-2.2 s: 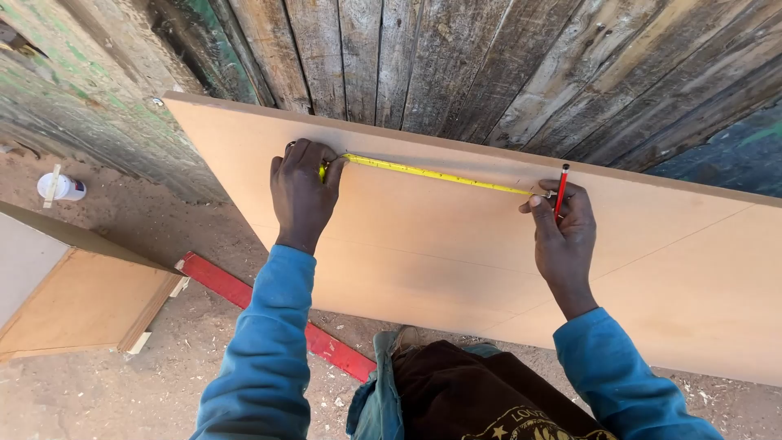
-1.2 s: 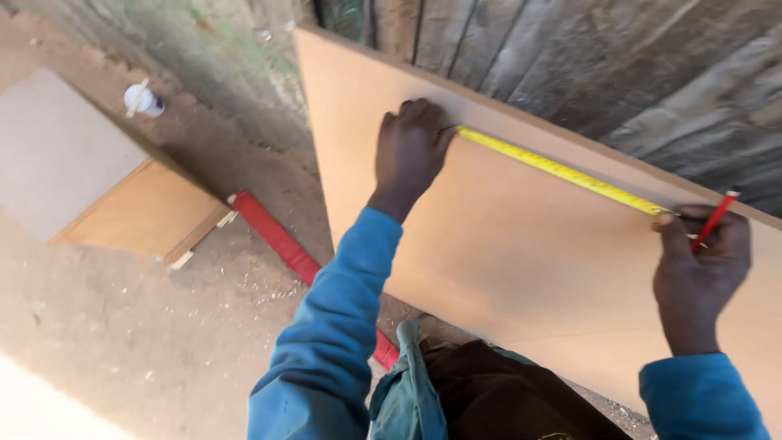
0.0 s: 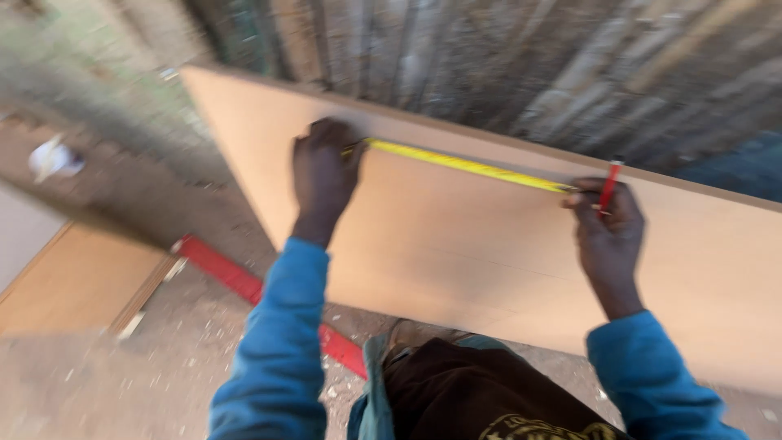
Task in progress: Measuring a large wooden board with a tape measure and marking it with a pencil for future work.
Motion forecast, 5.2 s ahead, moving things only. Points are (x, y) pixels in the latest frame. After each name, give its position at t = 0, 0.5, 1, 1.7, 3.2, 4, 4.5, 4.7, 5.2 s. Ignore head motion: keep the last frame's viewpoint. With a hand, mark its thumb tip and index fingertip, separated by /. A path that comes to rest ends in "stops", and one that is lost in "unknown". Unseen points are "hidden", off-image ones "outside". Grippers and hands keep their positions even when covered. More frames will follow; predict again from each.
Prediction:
yellow tape measure: (347, 153) (337, 151) (339, 151) (339, 147) (337, 150) (532, 199) (526, 195) (526, 194) (529, 188)
red and black pencil: (608, 191) (675, 203) (639, 208) (630, 206) (689, 224) (762, 290) outside outside outside
left hand: (364, 146)/(355, 142) (361, 145)/(351, 146) (360, 140)/(351, 145) (365, 142)/(353, 144) (362, 139)/(352, 148) (556, 204)/(547, 202) (554, 202)/(540, 203) (550, 200)/(536, 205) (558, 196)/(545, 197)
right hand: (572, 192)/(581, 186) (648, 191)/(623, 186) (597, 187)/(598, 179) (587, 184)/(591, 182) (649, 198)/(643, 200) (762, 262)/(738, 247) (774, 232)/(777, 225) outside (771, 233)/(778, 226)

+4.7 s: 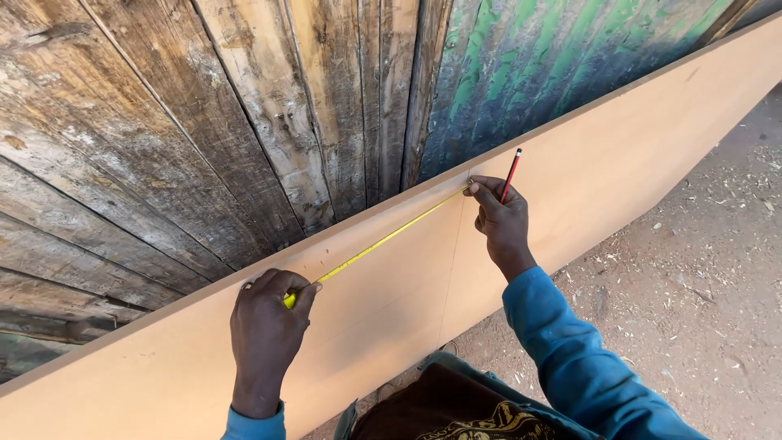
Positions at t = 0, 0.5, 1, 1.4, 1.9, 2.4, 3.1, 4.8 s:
yellow tape measure: (290, 299) (289, 293) (288, 287) (288, 285) (289, 284) (297, 277) (298, 279) hidden
red and black pencil: (508, 180) (506, 178) (507, 174) (508, 174) (507, 177) (507, 177) (506, 175) (477, 336)
left hand: (313, 288)/(304, 301) (314, 282)/(304, 292) (309, 274)/(299, 282) (309, 273)/(298, 282) (309, 273)/(301, 276) (303, 266)/(293, 274) (305, 265)/(296, 276) unknown
right hand: (474, 184)/(470, 180) (471, 190)/(471, 182) (468, 184)/(469, 181) (469, 185)/(468, 179) (466, 185)/(469, 180) (466, 184)/(468, 181) (466, 181)/(467, 179) (469, 352)/(473, 360)

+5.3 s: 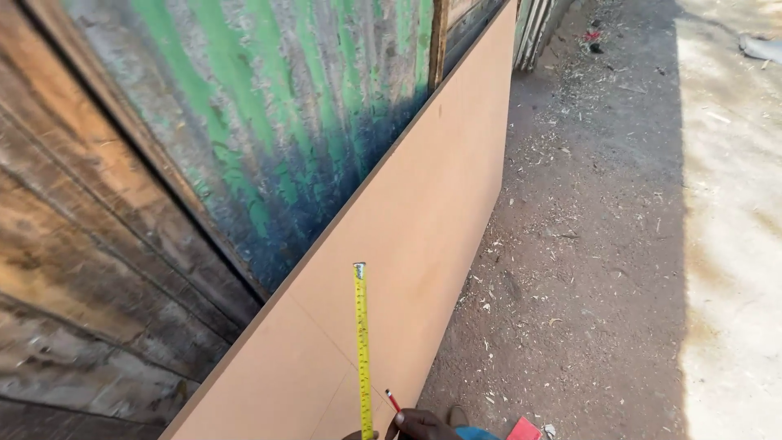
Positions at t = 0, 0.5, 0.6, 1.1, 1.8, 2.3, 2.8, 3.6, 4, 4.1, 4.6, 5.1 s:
yellow tape measure: hidden (485, 348) (493, 336) (534, 264) (546, 189) (570, 171) (566, 178) (569, 195) (575, 198) stops
red and black pencil: (396, 406) (493, 289) (515, 271) (523, 236) (524, 185) (543, 173) (540, 177) (539, 200) (544, 204) stops
right hand: (396, 415)/(391, 434) (488, 296)/(481, 301) (511, 278)/(503, 288) (519, 243)/(513, 247) (522, 192)/(523, 196) (548, 176)/(548, 186) (544, 181)/(550, 191) (543, 201)/(543, 213) (548, 205)/(547, 218) (550, 206)/(551, 218) stops

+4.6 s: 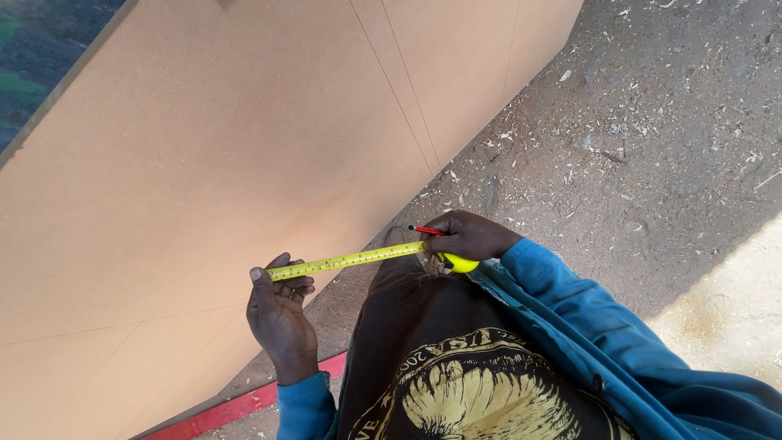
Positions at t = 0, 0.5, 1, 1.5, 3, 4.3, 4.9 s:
yellow tape measure: (458, 262) (454, 266) (434, 270) (357, 259) (356, 217) (332, 200) (303, 200)
red and black pencil: (429, 231) (426, 233) (410, 235) (330, 227) (331, 188) (300, 171) (259, 164)
left hand: (255, 272)/(286, 256) (258, 269)/(283, 254) (290, 258)/(311, 246) (296, 241)/(317, 235) (259, 209)/(288, 196) (268, 191)/(290, 180) (274, 194)/(290, 179)
right hand: (424, 243)/(427, 257) (420, 247)/(423, 259) (403, 252)/(401, 264) (329, 239)/(325, 251) (323, 203)/(331, 216) (302, 186)/(302, 200) (244, 176)/(263, 189)

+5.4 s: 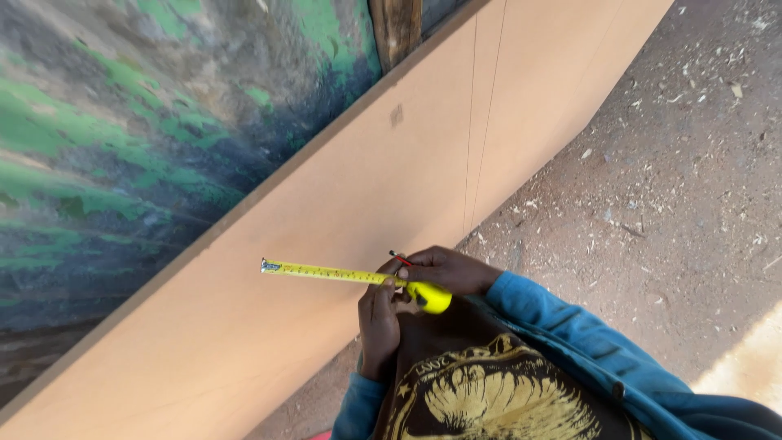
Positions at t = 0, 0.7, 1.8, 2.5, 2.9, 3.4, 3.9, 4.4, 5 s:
yellow tape measure: (429, 297) (392, 281) (263, 237) (255, 238) stops
red and black pencil: (402, 260) (495, 170) (521, 26) (519, 30) (516, 33) (514, 33) (505, 52) (443, 110) (435, 114)
left hand: (386, 281)/(399, 259) (393, 261)/(402, 255) (263, 204)/(255, 212) stops
right hand: (398, 270)/(394, 284) (467, 186)/(463, 184) (478, 35)/(479, 27) (481, 36)/(479, 27) (482, 33)/(480, 28) (484, 33)/(485, 27) (509, 33)/(467, 60) (401, 122)/(393, 115) (391, 121)/(386, 119)

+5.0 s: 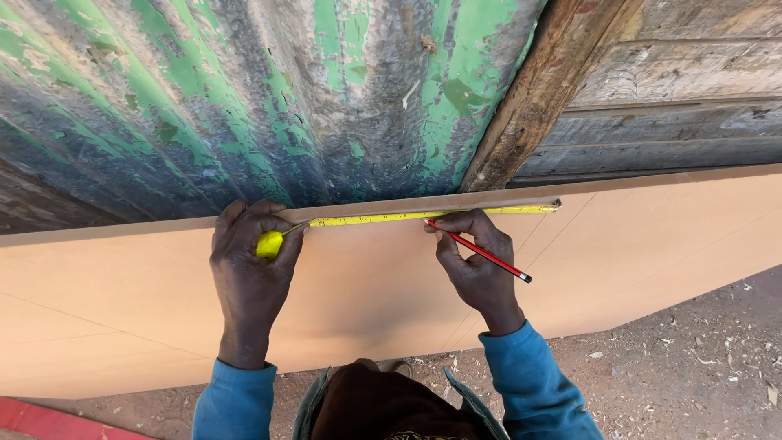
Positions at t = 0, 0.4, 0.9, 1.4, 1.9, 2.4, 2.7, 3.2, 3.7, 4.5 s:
yellow tape measure: (269, 243) (270, 244) (271, 243) (270, 244) (270, 244) (271, 244) (261, 246) (114, 263) (103, 258) (99, 257)
red and black pencil: (479, 251) (477, 251) (473, 254) (497, 274) (475, 279) (465, 276) (455, 275) (453, 275) (448, 276) (478, 255)
left hand: (298, 226)/(288, 230) (298, 225)/(288, 230) (298, 225)/(288, 230) (298, 227)/(289, 230) (297, 227)/(288, 230) (297, 227)/(287, 230) (292, 227)/(277, 229) (161, 239)/(137, 239) stops
right hand: (440, 231)/(438, 228) (437, 232)/(434, 229) (438, 240)/(433, 235) (451, 258)/(442, 248) (453, 251)/(445, 231) (453, 250)/(443, 228) (448, 249)/(440, 226) (442, 253)/(442, 228) (436, 254)/(439, 228) (462, 224)/(464, 207)

